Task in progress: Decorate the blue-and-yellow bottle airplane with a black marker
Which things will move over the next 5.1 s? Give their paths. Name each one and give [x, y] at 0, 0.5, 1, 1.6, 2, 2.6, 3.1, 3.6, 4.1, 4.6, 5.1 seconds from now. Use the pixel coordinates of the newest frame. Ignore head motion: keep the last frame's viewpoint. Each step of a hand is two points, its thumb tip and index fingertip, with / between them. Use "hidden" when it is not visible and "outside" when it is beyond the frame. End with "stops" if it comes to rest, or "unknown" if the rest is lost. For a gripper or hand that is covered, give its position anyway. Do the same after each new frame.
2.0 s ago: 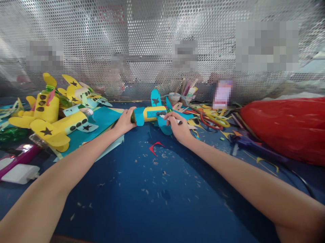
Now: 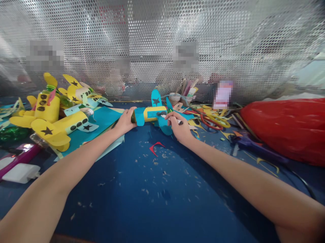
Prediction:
white marker with black end: [172, 119] [172, 120] [172, 120] [172, 120] [171, 120] [170, 119] [171, 119] [170, 119] [165, 121] stops
right hand: [171, 119]/[166, 121] [171, 118]/[167, 120] [170, 119]/[166, 121] [171, 119]/[166, 121] [169, 119]/[165, 121] [169, 119]/[165, 121] [170, 118]/[166, 120] [164, 118]/[162, 118] [163, 120]/[158, 123] stops

